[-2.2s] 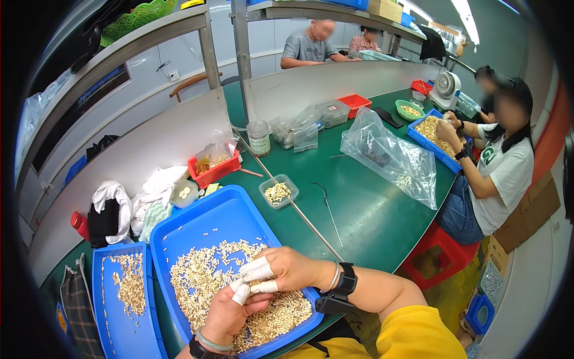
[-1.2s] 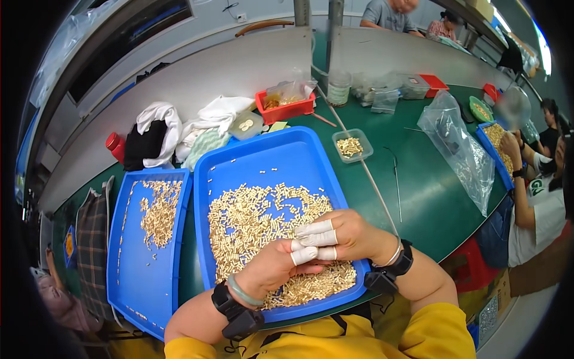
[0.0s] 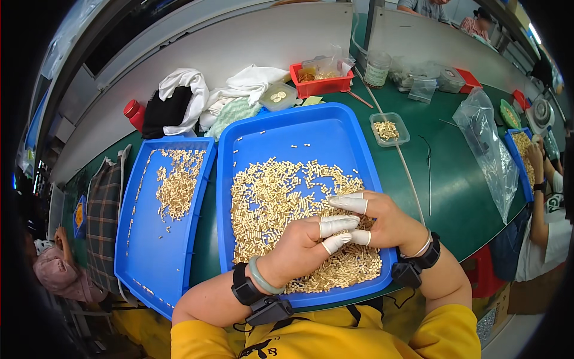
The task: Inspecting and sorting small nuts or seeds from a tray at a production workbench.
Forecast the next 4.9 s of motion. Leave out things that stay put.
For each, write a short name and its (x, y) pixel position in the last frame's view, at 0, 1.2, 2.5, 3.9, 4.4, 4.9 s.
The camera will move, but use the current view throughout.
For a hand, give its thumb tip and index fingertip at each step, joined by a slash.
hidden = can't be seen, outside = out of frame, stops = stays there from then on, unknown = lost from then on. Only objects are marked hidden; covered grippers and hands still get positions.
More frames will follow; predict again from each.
left hand: (345, 240)/(355, 224) (349, 236)/(355, 231) (339, 227)/(344, 215) (268, 219)/(273, 209) (269, 236)/(275, 206) (276, 225)/(277, 211)
right hand: (351, 236)/(334, 204) (347, 238)/(338, 220) (359, 204)/(346, 199) (364, 197)/(353, 194) (359, 197)/(347, 195) (356, 203)/(344, 200)

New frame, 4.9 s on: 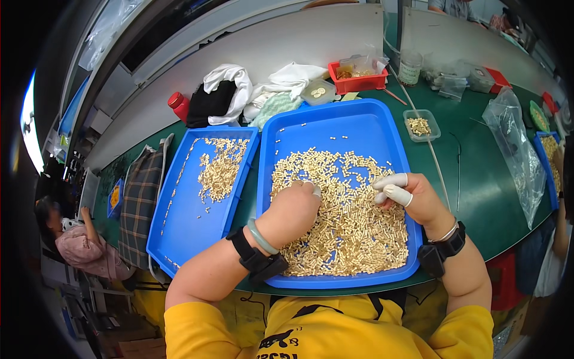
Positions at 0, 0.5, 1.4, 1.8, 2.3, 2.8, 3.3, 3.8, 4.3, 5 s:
small gold pellet-shaped piece: hidden (353, 188) hidden hidden hidden hidden hidden hidden (378, 215) hidden
left hand: (311, 210)/(313, 196) (346, 191)/(349, 184) (379, 190)/(386, 198) (380, 190)/(388, 194) (380, 193)/(388, 175) (377, 199)/(386, 191) (374, 201)/(382, 202) (375, 210)/(383, 210) (376, 218)/(384, 208) (376, 215)/(384, 210)
right hand: (387, 190)/(376, 186) (379, 201)/(371, 192) (387, 198)/(386, 187) (387, 194)/(387, 183) (391, 192)/(393, 184) (384, 195)/(385, 192) (377, 207)/(373, 190) (378, 213)/(372, 197) (378, 218)/(372, 191) (379, 215)/(374, 196)

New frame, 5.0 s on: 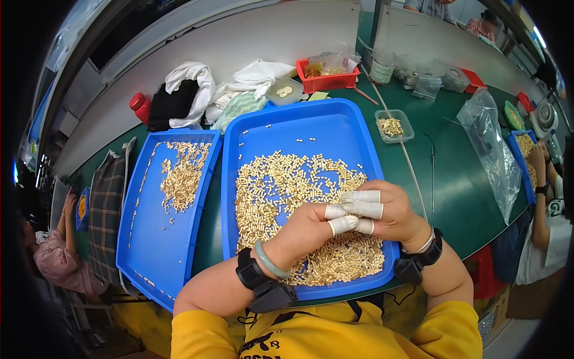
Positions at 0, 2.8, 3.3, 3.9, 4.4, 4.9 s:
small gold pellet-shaped piece: hidden (354, 219) (339, 228) hidden hidden hidden
left hand: (349, 224)/(358, 218) (350, 224)/(353, 214) (330, 230)/(335, 221) (185, 201)/(178, 179) (261, 271)/(265, 244) (207, 307)/(210, 285)

